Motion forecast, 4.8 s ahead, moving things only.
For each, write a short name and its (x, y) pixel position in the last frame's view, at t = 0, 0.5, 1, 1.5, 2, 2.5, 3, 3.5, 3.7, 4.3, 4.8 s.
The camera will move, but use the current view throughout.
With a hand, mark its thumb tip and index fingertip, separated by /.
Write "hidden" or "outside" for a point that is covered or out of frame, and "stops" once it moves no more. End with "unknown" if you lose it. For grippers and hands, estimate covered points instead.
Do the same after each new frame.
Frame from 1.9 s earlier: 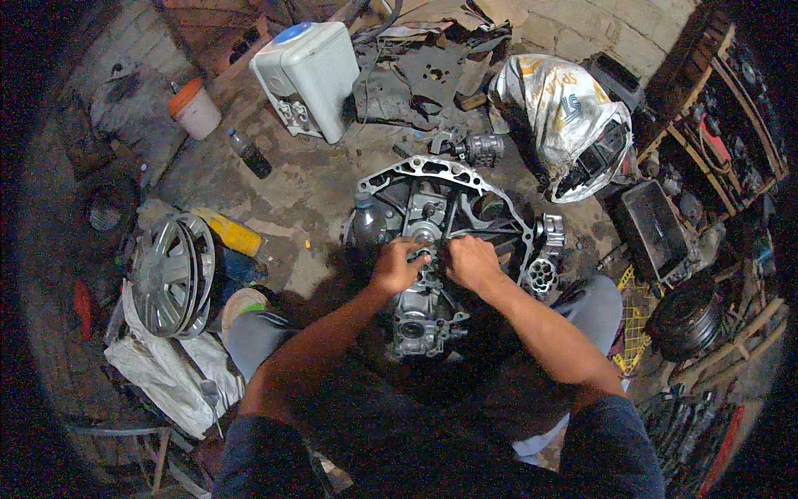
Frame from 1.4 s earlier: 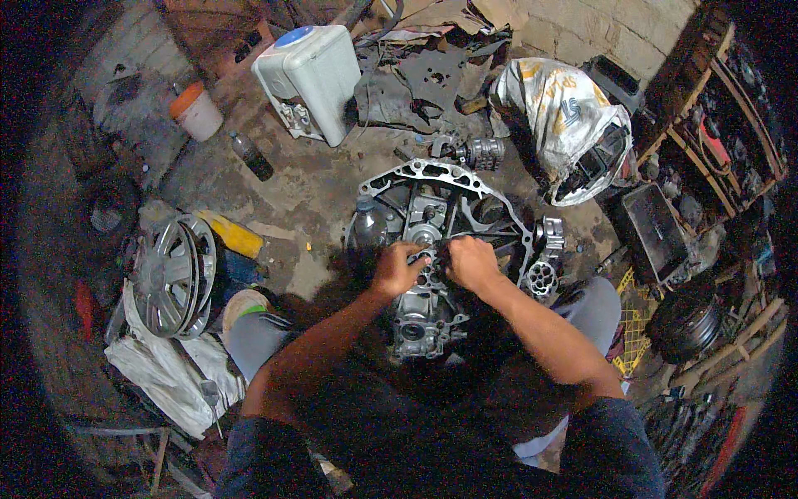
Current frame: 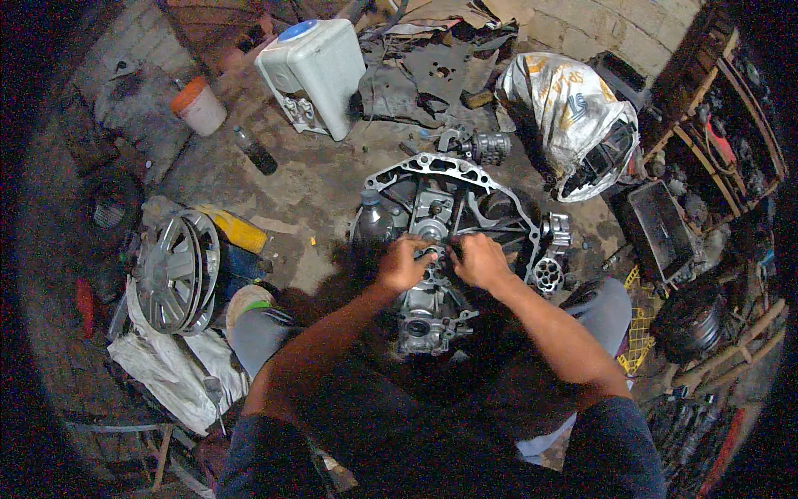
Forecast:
right hand: (455, 260)/(460, 249) (459, 265)/(460, 249) (457, 267)/(460, 253) (451, 270)/(457, 256) (451, 266)/(458, 256) (464, 245)/(466, 239) (459, 264)/(454, 248) (463, 262)/(465, 257) (460, 257)/(461, 251) (459, 271)/(464, 261) (458, 272)/(464, 262)

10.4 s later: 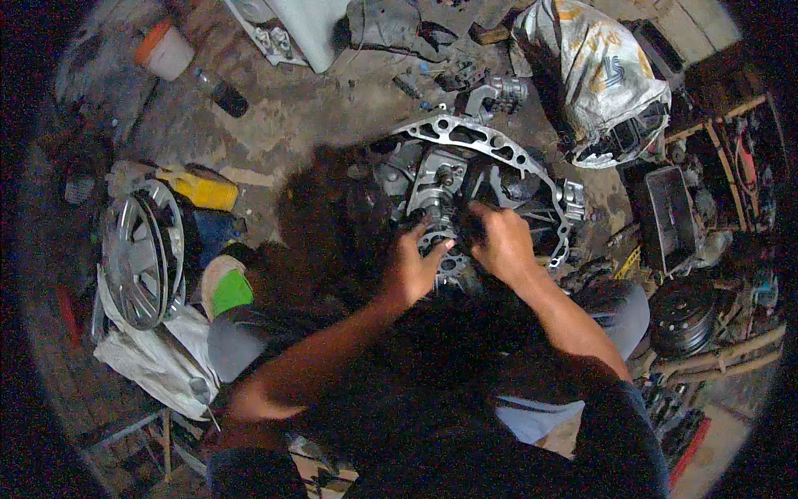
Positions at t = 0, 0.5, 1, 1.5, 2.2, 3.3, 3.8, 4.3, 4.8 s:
round metal cylinder block with holes: (440, 249) (442, 247) (442, 247) (438, 243) (435, 241) (430, 242) (425, 238) (425, 244) (419, 246)
clear plastic bottle with blue cap: (362, 210) (362, 210) (362, 210) (362, 210) (372, 214) (371, 218) (353, 233) (353, 232) (357, 218)
small dark hand tool: (471, 226) (487, 224) (471, 225) (481, 225) (472, 216) (475, 216) (474, 214) (453, 213) (459, 218)
left hand: (449, 242)/(433, 219) (449, 244)/(430, 220) (452, 242)/(434, 217) (450, 246)/(414, 213) (447, 263)/(412, 236) (414, 276)/(405, 250) (420, 277)/(400, 244) (420, 270)/(399, 235) (415, 264)/(394, 229)
right hand: (476, 245)/(478, 221) (491, 238)/(497, 214) (478, 241)/(481, 215) (493, 232)/(496, 221) (472, 224)/(472, 209) (474, 232)/(481, 212) (460, 225)/(473, 207) (432, 234)/(444, 207) (435, 240)/(453, 215)

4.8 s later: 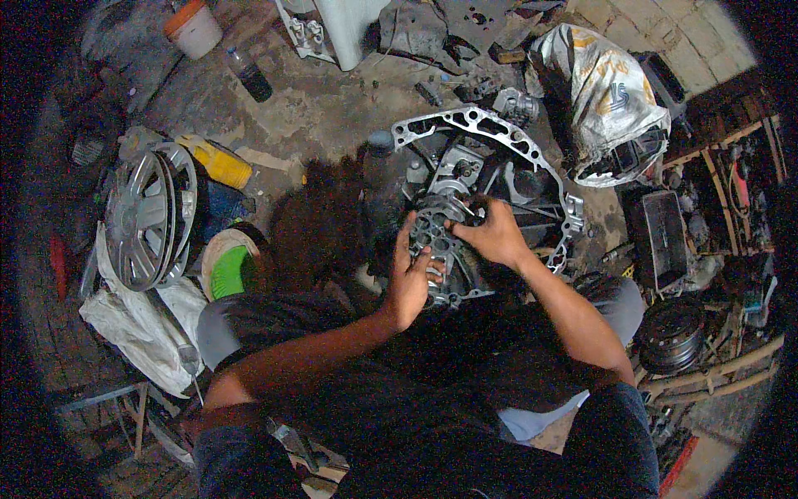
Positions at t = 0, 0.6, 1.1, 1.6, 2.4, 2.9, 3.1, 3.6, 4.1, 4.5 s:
round metal cylinder block with holes: (435, 232) (445, 235) (454, 231) stops
clear plastic bottle with blue cap: (383, 196) (406, 185) (412, 177) stops
small dark hand tool: (474, 210) (485, 228) (494, 215) (480, 218) (477, 216) (479, 217) (478, 214) (473, 215) (490, 215) (493, 209)
left hand: (430, 248)/(413, 213) (437, 258)/(423, 222) (459, 255)/(439, 212) (454, 238)/(444, 210) stops
right hand: (451, 227)/(467, 208) (460, 238)/(474, 218) (479, 217)/(488, 212) (493, 232)/(484, 200) (490, 223)/(492, 216) (483, 229)/(486, 219) (478, 232)/(481, 213) (479, 232)/(481, 207) (487, 227)/(491, 210) (483, 215)/(491, 206)

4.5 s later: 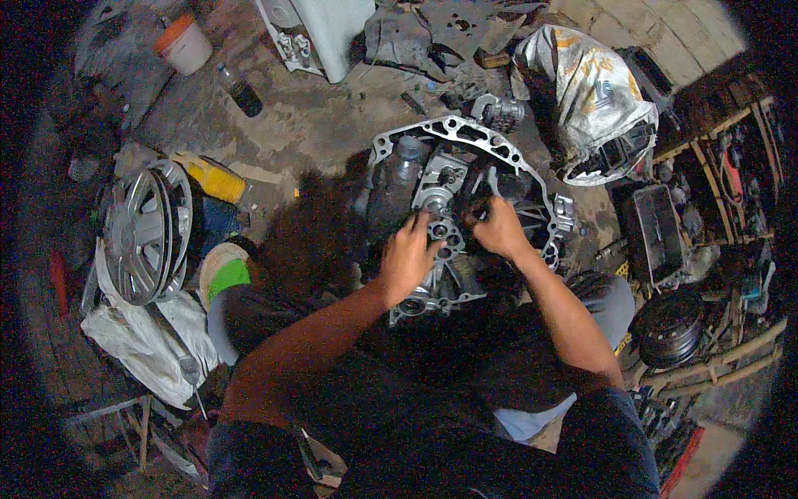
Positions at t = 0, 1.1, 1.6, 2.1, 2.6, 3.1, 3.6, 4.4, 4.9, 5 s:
small dark hand tool: (478, 213) (480, 211) (468, 209) (474, 209) (472, 209) (480, 216) (483, 221) (486, 228) (481, 228) (475, 230)
right hand: (468, 220)/(476, 211) (464, 216)/(478, 212) (452, 216)/(465, 209) (454, 214)/(470, 211) (453, 215)/(467, 209) (463, 220)/(474, 206) (485, 236)/(482, 199) (480, 230)/(474, 216) stops

